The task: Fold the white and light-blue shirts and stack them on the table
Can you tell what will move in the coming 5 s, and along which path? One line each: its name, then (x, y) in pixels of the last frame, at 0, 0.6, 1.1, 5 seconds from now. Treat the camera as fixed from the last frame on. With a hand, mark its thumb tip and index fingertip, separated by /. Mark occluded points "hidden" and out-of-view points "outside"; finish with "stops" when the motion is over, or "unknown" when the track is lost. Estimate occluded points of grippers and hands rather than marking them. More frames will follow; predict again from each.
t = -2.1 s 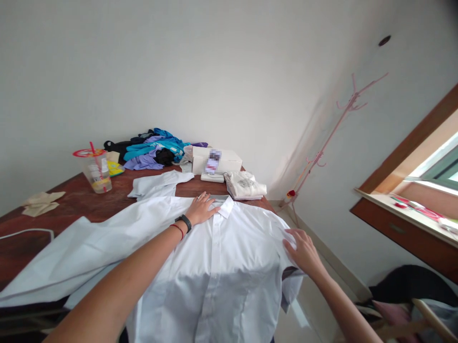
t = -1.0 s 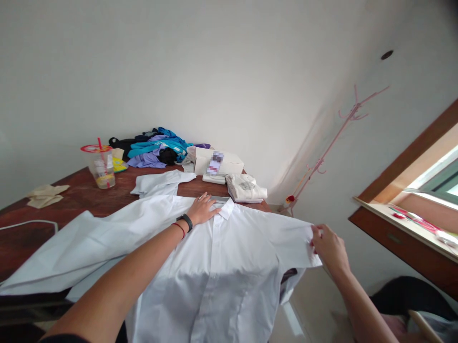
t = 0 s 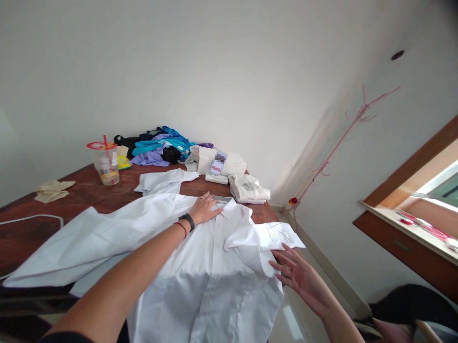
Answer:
left hand: (223, 209)/(219, 202) (223, 209)/(220, 202) (222, 208)/(220, 201) (174, 217)/(170, 214)
right hand: (287, 251)/(282, 243) (324, 234)/(322, 227) (354, 210)/(369, 198) (243, 269)/(239, 254)

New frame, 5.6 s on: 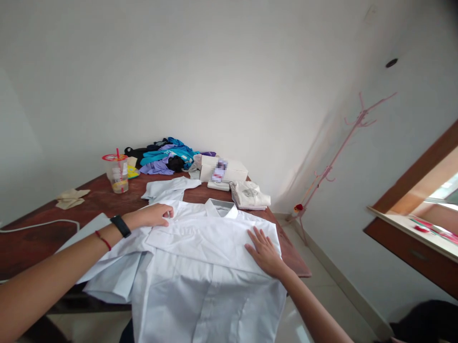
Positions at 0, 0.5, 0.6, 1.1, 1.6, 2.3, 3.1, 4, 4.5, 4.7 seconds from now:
white long-sleeved shirt: (210, 267) (209, 266) (209, 266) (210, 266) (213, 268) (208, 271) (211, 270) (213, 263) (221, 266) (213, 269)
left hand: (164, 223)/(170, 218) (221, 243)/(226, 229) (220, 245)/(225, 231) stops
right hand: (246, 244)/(248, 230) (250, 241)/(251, 230) (255, 237)/(256, 227) (263, 246)/(265, 233) (268, 239)/(272, 228) (249, 241)/(251, 228) (261, 233)/(266, 224) (247, 211)/(243, 215) stops

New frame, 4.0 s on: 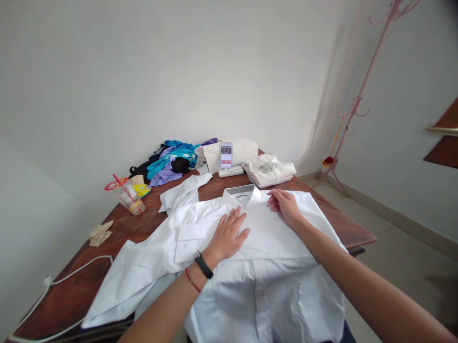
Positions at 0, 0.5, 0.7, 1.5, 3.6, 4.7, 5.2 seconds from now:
white long-sleeved shirt: (250, 257) (259, 263) (253, 263) (258, 274) (259, 283) (257, 281) (258, 275)
left hand: (249, 231)/(248, 215) (199, 251)/(207, 243) (144, 309)/(143, 295) (138, 315)/(130, 319) (217, 242)/(216, 230) (243, 199)/(259, 188) (261, 227)/(259, 206)

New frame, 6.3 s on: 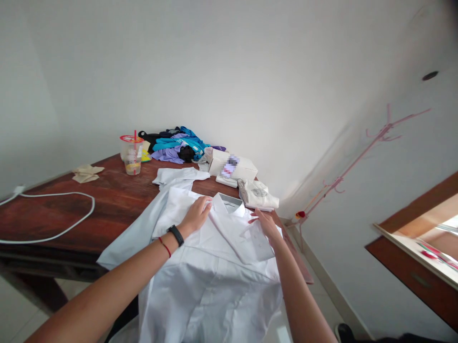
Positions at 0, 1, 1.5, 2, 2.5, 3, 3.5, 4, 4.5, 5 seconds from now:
left hand: (210, 204)/(212, 202) (218, 214)/(220, 211) (229, 241)/(236, 226) (204, 232)/(205, 216) (171, 212)/(167, 194) (182, 224)/(185, 208) (244, 224)/(245, 225) (243, 225)/(238, 222) (236, 203)/(243, 213) (246, 197)/(246, 206)

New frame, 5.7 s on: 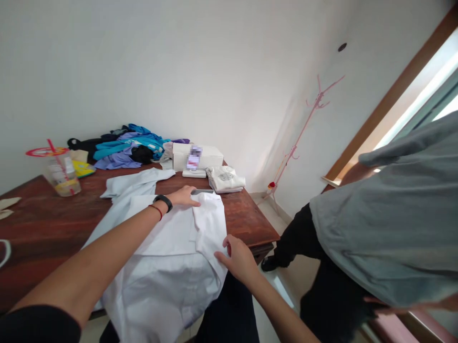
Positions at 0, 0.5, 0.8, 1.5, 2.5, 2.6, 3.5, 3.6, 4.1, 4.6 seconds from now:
white long-sleeved shirt: (172, 259) (171, 259) (175, 243) (175, 239) (170, 241) (169, 239) (173, 241) (175, 240) stops
left hand: (200, 205)/(197, 189) (196, 201)/(194, 192) (186, 181)/(183, 171) (179, 192)/(192, 186) (166, 188)/(170, 185) (174, 185)/(179, 182) (186, 194)/(187, 187) stops
right hand: (218, 255)/(224, 250) (221, 251)/(228, 257) (231, 224)/(238, 233) (224, 249)/(226, 229) (209, 282)/(208, 281) (209, 255)/(207, 255) (186, 204)/(185, 200) (183, 208)/(182, 197) (183, 212)/(181, 201) (188, 208)/(184, 202)

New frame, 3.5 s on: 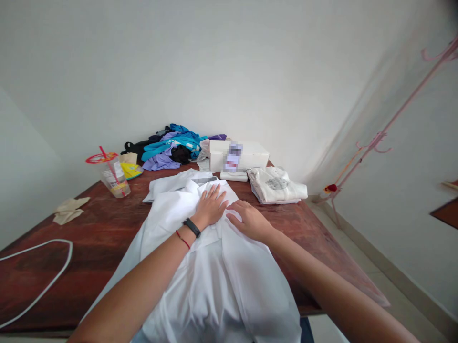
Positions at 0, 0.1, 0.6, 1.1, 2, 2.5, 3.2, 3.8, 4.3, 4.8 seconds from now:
white long-sleeved shirt: (213, 265) (215, 263) (215, 259) (217, 261) (213, 258) (212, 263) (215, 267) (219, 268) (225, 271) (237, 280)
left hand: (226, 202)/(227, 193) (223, 202)/(227, 194) (223, 202)/(226, 195) (225, 204)/(226, 197) (224, 204)/(226, 198) (224, 204)/(227, 197) (215, 214)/(212, 201) (162, 229)/(154, 218) (172, 210)/(171, 204) (238, 191)/(228, 184)
right hand: (228, 220)/(225, 213) (224, 223)/(222, 207) (224, 229)/(221, 212) (230, 224)/(224, 213) (235, 217)/(229, 212) (236, 216)/(230, 211) (238, 214)/(232, 212) (238, 214)/(232, 212) (238, 214)/(232, 212) (241, 207)/(231, 210)

